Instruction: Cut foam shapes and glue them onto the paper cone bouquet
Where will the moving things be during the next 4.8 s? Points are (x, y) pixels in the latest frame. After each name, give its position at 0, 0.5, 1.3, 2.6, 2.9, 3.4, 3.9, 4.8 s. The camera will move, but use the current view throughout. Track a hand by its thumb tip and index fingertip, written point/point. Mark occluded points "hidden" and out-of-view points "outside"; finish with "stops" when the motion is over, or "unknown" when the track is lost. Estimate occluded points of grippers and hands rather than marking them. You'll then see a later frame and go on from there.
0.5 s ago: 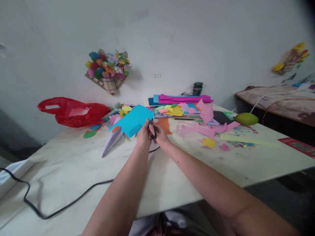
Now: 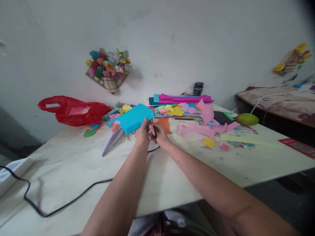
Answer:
black-handled scissors: (154, 127) (154, 126) (154, 126) (153, 129) (152, 129) (153, 130) (152, 131) (151, 134)
left hand: (147, 117)/(147, 122) (147, 117)/(149, 124) (148, 118)/(150, 124) (143, 117)/(143, 119) (142, 117)/(143, 119) (141, 117)/(142, 120) (139, 117)/(139, 121) (130, 118)/(134, 118)
right hand: (149, 125)/(151, 131) (149, 126)/(151, 131) (149, 125)/(151, 131) (147, 129)/(151, 133) (147, 130)/(151, 134) (146, 132)/(149, 134) (146, 134)/(148, 135) (144, 139)/(150, 140)

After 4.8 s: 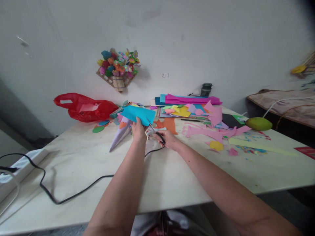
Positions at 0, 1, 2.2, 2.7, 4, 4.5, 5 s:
blue craft sheet: (139, 115) (140, 115) (141, 116) (142, 117) (150, 117) (151, 117) (152, 120)

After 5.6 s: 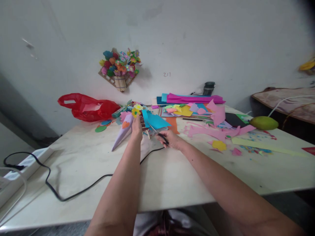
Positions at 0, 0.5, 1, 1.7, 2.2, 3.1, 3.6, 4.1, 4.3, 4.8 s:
blue craft sheet: (155, 121) (158, 120) (161, 120) (161, 121) (162, 122) (163, 123) (162, 124) (161, 124) (161, 124) (157, 125)
left hand: (141, 113)/(144, 117) (151, 119)/(148, 118) (154, 120)/(150, 116) (155, 120)/(151, 115) (154, 121)/(151, 115) (154, 123)/(151, 116) (151, 122)/(150, 116) (147, 122)/(149, 115) (146, 122)/(146, 113) (143, 119)/(143, 115)
right hand: (154, 139)/(155, 139) (154, 136)/(156, 136) (155, 133)/(158, 136) (155, 132)/(160, 136) (155, 132)/(159, 137) (155, 133)/(160, 137) (154, 133)/(157, 135) (158, 131)/(156, 135) (166, 127)/(159, 133) (157, 135)/(155, 138)

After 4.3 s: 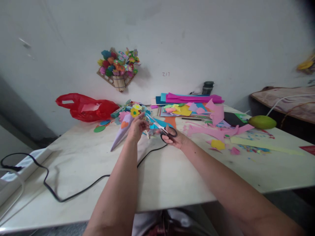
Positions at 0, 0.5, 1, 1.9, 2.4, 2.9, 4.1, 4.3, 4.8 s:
black-handled scissors: (162, 129) (158, 134) (159, 132) (160, 131) (161, 131) (171, 121) (167, 120) (167, 123) (163, 124)
left hand: (145, 122)/(145, 112) (142, 119)/(141, 114) (149, 123)/(147, 118) (152, 126)/(150, 118) (153, 126)/(151, 119) (153, 121)/(151, 122) (164, 128)/(157, 130) (161, 124)/(157, 126) (158, 123)/(154, 124)
right hand: (165, 127)/(158, 133) (156, 135)/(154, 138) (153, 138)/(154, 136) (154, 135)/(155, 135) (157, 135)/(158, 133) (166, 126)/(168, 121) (162, 124)/(162, 118) (163, 125)/(162, 121) (160, 131)/(161, 126)

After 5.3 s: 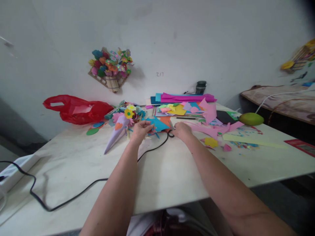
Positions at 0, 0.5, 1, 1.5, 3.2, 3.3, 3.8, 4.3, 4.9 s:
blue craft sheet: (157, 125) (157, 125) (157, 125) (157, 125) (157, 125) (157, 125) (154, 126) (157, 115) (171, 121)
small blue heart cutout: hidden hidden hidden hidden (155, 128) (153, 127) (142, 123) (137, 125) (138, 123)
left hand: (157, 125)/(151, 124) (158, 129)/(159, 128) (157, 129)/(161, 129) (159, 132)/(163, 128) (159, 127)/(154, 132) (157, 125)/(152, 130) (142, 126)/(140, 128) (140, 128)/(137, 132) (140, 126)/(137, 130)
right hand: (172, 131)/(174, 129) (159, 126)/(158, 125) (160, 127)/(159, 124) (161, 128)/(160, 125) (161, 120)/(162, 125) (165, 120)/(164, 123) (167, 125)/(167, 126) (170, 118)/(171, 118) (148, 119)/(148, 125)

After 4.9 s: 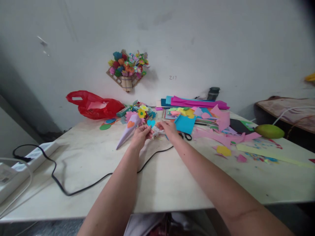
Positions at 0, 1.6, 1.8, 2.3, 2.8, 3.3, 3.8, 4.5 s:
small blue heart cutout: (151, 123) (147, 128) (148, 124) (148, 120) (144, 118) (142, 119) stops
lilac paper cone bouquet: (131, 125) (132, 117) (136, 116) (140, 117) stops
left hand: (153, 126)/(150, 130) (135, 124)/(127, 119) (140, 123)/(136, 120) (144, 124)/(142, 124) (142, 122)/(143, 124) (142, 121)/(142, 123) (140, 121)/(144, 124) (142, 123)/(144, 125)
right hand: (160, 120)/(159, 126) (147, 128)/(149, 128) (149, 126)/(149, 126) (149, 121)/(148, 121) (146, 120)/(145, 120) (143, 127)/(141, 122) (147, 124)/(145, 118) (144, 125)/(144, 118)

